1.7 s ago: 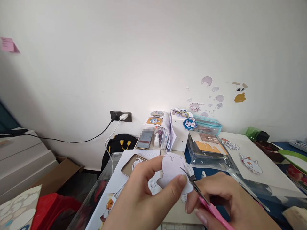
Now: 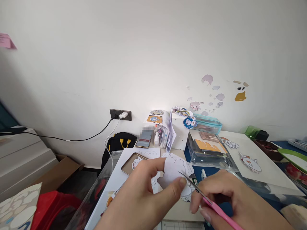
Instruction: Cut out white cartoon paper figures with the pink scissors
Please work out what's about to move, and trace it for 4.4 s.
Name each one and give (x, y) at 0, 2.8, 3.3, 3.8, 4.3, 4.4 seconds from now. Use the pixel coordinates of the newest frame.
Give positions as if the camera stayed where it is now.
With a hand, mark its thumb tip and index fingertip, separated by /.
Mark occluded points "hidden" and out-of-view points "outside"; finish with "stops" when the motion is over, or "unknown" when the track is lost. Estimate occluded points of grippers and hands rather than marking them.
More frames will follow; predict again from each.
pink-handled scissors: (207, 201) hidden hidden (205, 198) (206, 198) (220, 195)
white cartoon paper cutout: (175, 174) (178, 164) (179, 164) (179, 168) (174, 164) (171, 154)
left hand: (183, 175)/(176, 169) (182, 173)/(172, 161) (184, 164)/(182, 173) (185, 172)/(184, 175) (173, 159)/(172, 155) (176, 156)/(177, 153)

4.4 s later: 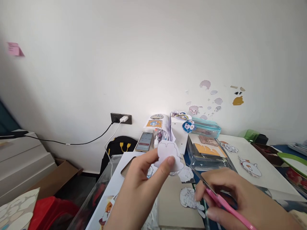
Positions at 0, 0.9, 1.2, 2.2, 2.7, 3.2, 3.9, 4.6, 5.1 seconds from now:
pink-handled scissors: (217, 198) (203, 197) (202, 201) (198, 208) (207, 224) (208, 229) outside outside outside
white cartoon paper cutout: (169, 157) (177, 198) (176, 194) (176, 198) (179, 206) (179, 209) (185, 216) (186, 219) (185, 219)
left hand: (174, 159)/(175, 156) (177, 193)/(179, 196) (179, 193)/(175, 194) (175, 192)/(177, 202) (178, 199)/(180, 206) (178, 199)/(180, 209) (183, 208)/(184, 218) (186, 211)/(186, 221) (186, 210)/(188, 221)
right hand: (210, 215)/(201, 204) (199, 200)/(194, 192) (194, 202)/(193, 197) (201, 224)/(190, 214) outside outside outside outside outside

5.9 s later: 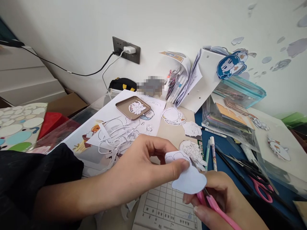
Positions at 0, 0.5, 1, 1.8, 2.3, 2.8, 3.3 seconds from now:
right hand: (190, 215)/(188, 205) (193, 208)/(187, 199) (189, 205)/(185, 212) (191, 205)/(191, 219) (189, 203)/(189, 221) (189, 202)/(180, 209) (187, 201)/(189, 216)

